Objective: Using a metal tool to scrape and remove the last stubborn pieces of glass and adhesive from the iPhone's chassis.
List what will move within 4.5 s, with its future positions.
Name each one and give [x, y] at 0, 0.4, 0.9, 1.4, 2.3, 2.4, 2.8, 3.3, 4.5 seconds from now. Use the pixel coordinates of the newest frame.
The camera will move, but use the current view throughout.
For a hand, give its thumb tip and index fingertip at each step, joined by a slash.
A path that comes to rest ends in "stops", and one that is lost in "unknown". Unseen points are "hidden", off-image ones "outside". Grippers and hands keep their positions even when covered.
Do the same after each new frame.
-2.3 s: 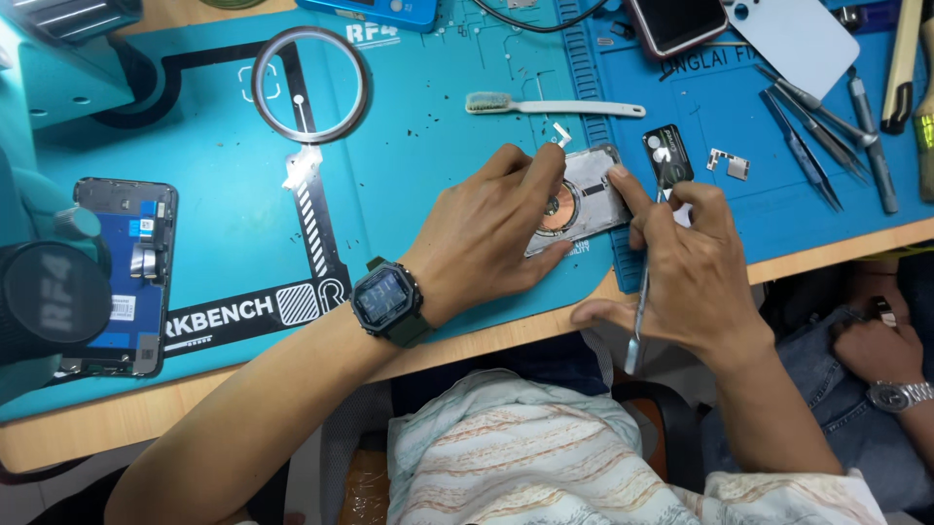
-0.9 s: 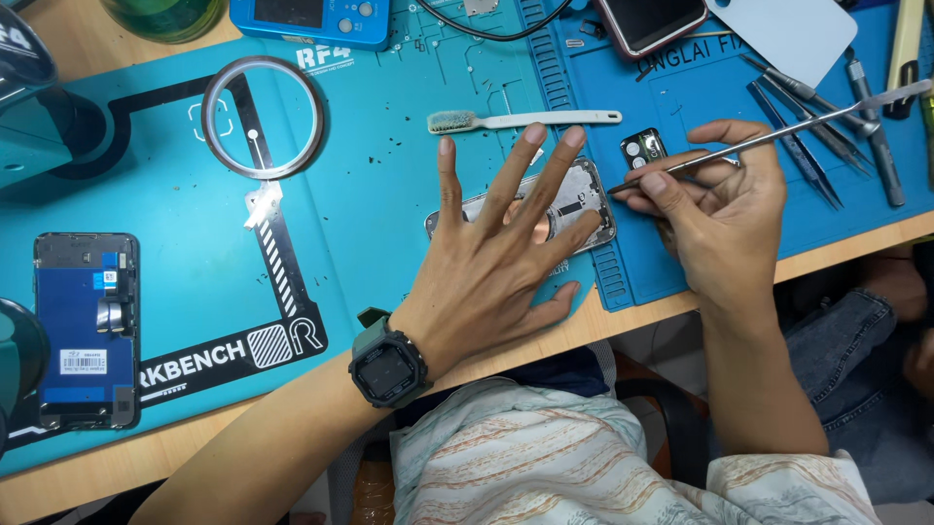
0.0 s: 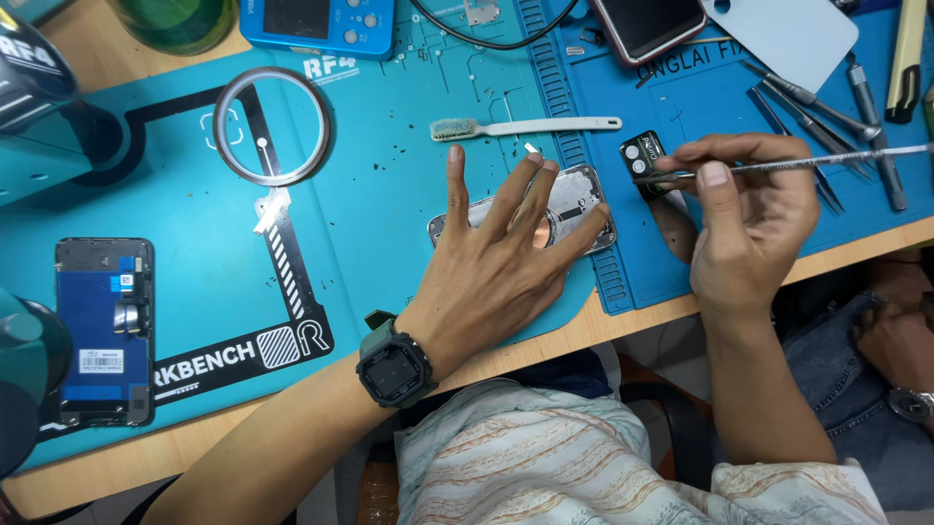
long metal scraping tool: [785, 165] [805, 190] [793, 215] [754, 134] [748, 134] [737, 137] [745, 134] [813, 167] [639, 313]
iPhone chassis with copper coil: [522, 227] [520, 224] [523, 224] [521, 223] [520, 225] [518, 226] [519, 225] [520, 222] [494, 262]
left hand: [563, 253]/[609, 209] [570, 253]/[600, 203] [570, 248]/[596, 207] [563, 250]/[596, 204] [572, 249]/[595, 212] [571, 248]/[597, 210] [575, 251]/[604, 195] [554, 235]/[601, 194] [466, 421]/[461, 417]
right hand: [710, 157]/[725, 139] [800, 212]/[841, 130] [792, 218]/[736, 201] [644, 174]/[683, 154] [637, 178]/[674, 158] [632, 181]/[669, 162] [628, 183]/[664, 167] [726, 153]/[768, 158] [567, 300]/[616, 296]

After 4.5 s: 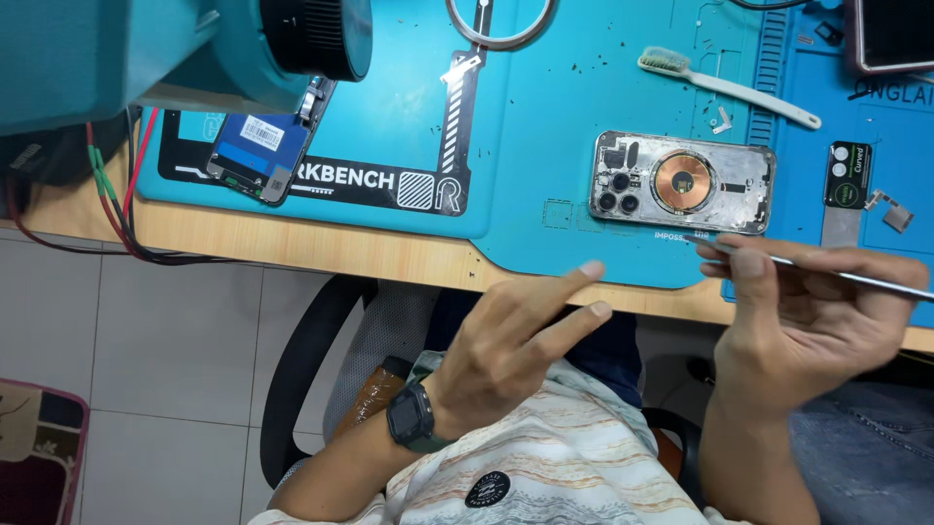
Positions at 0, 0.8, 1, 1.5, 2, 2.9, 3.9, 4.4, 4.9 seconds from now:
long metal scraping tool: [825, 273] [772, 131] [763, 146] [747, 137] [748, 151] [741, 196] [734, 171] stops
left hand: [582, 320]/[591, 308] [613, 204]/[663, 83] [615, 202]/[662, 84] [614, 210]/[661, 88] [601, 219]/[652, 101] [615, 206]/[648, 104] [605, 210]/[648, 110] stops
right hand: [746, 240]/[802, 251] [635, 161]/[673, 156] [632, 157]/[670, 158] [631, 165]/[660, 162] [634, 166]/[666, 172] [629, 170]/[656, 193] [637, 161]/[656, 180] stops

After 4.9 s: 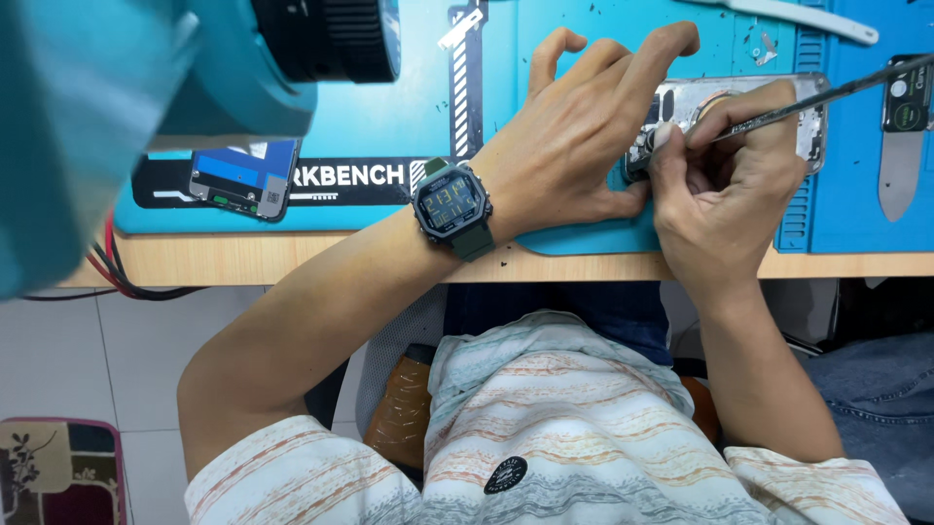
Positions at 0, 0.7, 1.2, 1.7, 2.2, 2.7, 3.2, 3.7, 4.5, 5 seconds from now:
long metal scraping tool: [800, 106] [795, 107] [800, 122] [808, 108] [806, 118] [805, 115] [811, 102] [812, 114] [815, 118] [817, 123]
right hand: [669, 119]/[701, 138] [668, 122]/[698, 140] [665, 125]/[698, 149] [663, 121]/[697, 142] [658, 120]/[698, 144] [663, 114]/[697, 141] [661, 105]/[700, 132] [662, 121]/[697, 144] [663, 130]/[701, 154] [666, 132]/[699, 159]

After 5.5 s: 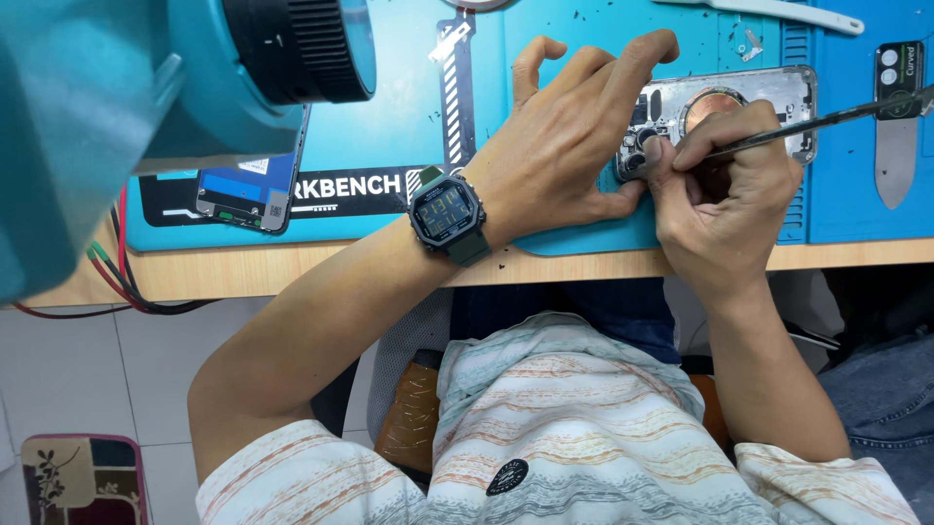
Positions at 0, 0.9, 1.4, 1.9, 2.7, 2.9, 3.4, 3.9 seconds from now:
long metal scraping tool: [803, 127] [807, 139] [816, 147] [836, 163] [922, 210] [915, 205] [901, 196] [891, 186]
iPhone chassis with copper coil: [714, 122] [714, 122] [720, 123] [723, 123] [737, 116] [738, 116] [735, 116] [730, 118]
left hand: [638, 175]/[668, 60] [636, 172]/[660, 77] [638, 165]/[659, 89] [640, 167]/[640, 115] [633, 152]/[618, 173] [647, 154]/[624, 177] [654, 159]/[687, 149] [652, 162]/[666, 143]
right hand: [653, 135]/[690, 160] [649, 140]/[681, 162] [647, 143]/[672, 171] [692, 135]/[734, 160] [813, 167]/[852, 192] [814, 158]/[852, 189] [790, 146]/[828, 181] [783, 145]/[823, 174]

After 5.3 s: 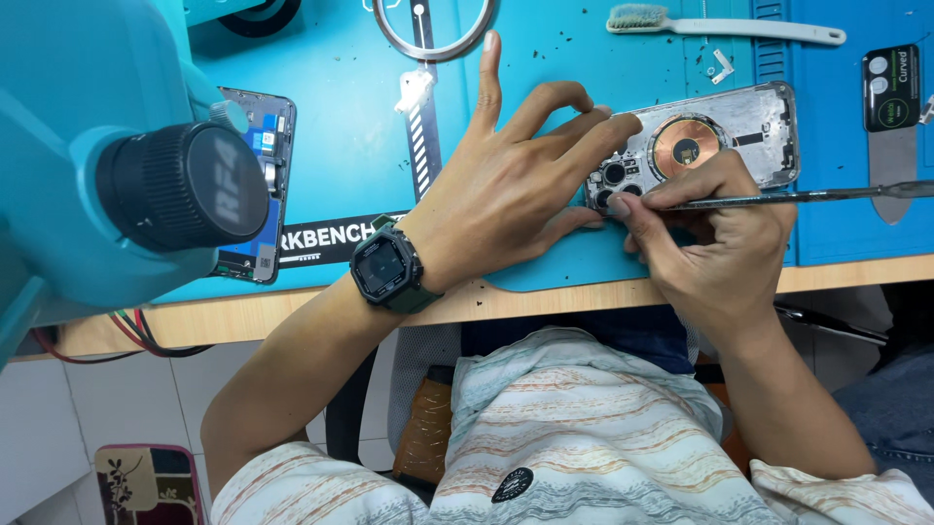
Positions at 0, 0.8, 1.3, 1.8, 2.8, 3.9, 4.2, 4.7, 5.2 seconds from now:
long metal scraping tool: [779, 198] [782, 209] [781, 246] [780, 236] [763, 286] [838, 242] [849, 244] [848, 239] [858, 240]
left hand: [596, 219]/[631, 122] [596, 212]/[606, 145] [590, 212]/[597, 151] [591, 206]/[588, 158] [598, 207]/[582, 172] [603, 182]/[594, 202] [606, 189]/[624, 173] [614, 182]/[634, 164] [609, 190]/[650, 167]
right hand: [620, 195]/[646, 212] [618, 196]/[644, 211] [620, 209]/[650, 218] [626, 205]/[659, 215] [607, 222]/[642, 237] [704, 176]/[731, 207] [712, 177]/[751, 204] [726, 171]/[756, 210] [734, 175]/[766, 203]

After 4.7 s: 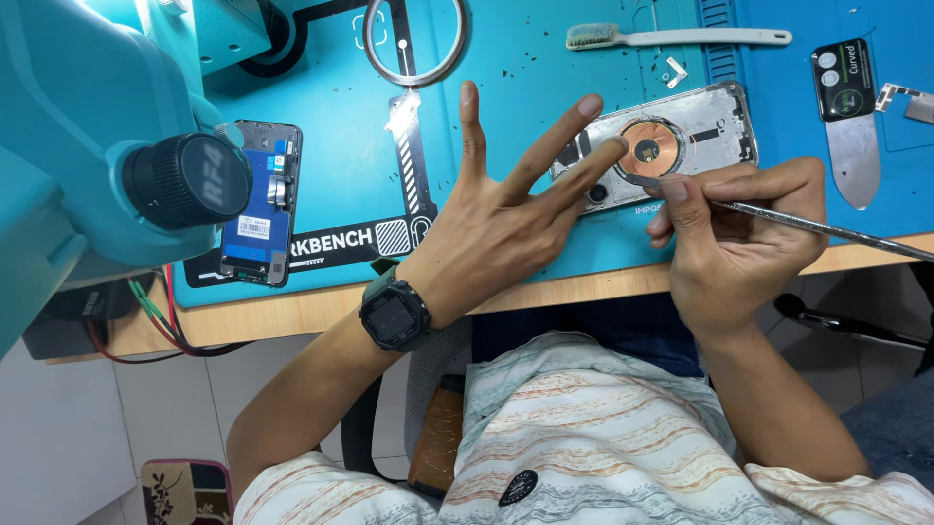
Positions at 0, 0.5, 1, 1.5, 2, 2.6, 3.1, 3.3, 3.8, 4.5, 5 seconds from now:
long metal scraping tool: [788, 220] [793, 220] [817, 225] [830, 220] [786, 208] [737, 229] [731, 224] [714, 218] [713, 218] [713, 227] [698, 271]
iPhone chassis with copper coil: [651, 150] [651, 148] [651, 148] [651, 151] [642, 150] [634, 149] stops
left hand: [578, 181]/[596, 165] [570, 188]/[606, 165] [573, 183]/[614, 176] [575, 182]/[573, 184] [555, 193]/[545, 188] [447, 119]/[482, 83] [558, 213]/[580, 118] [560, 211]/[575, 119] [559, 211]/[568, 129] [561, 209]/[566, 139] [557, 204]/[560, 141]
right hand: [673, 164]/[706, 199] [678, 167]/[712, 192] [688, 167]/[732, 195] [714, 162]/[752, 191] [663, 170]/[708, 186] [605, 210]/[625, 209] [615, 209]/[641, 211] [600, 211]/[621, 209] [597, 210]/[619, 217] [587, 213]/[605, 218] [579, 210]/[595, 226]

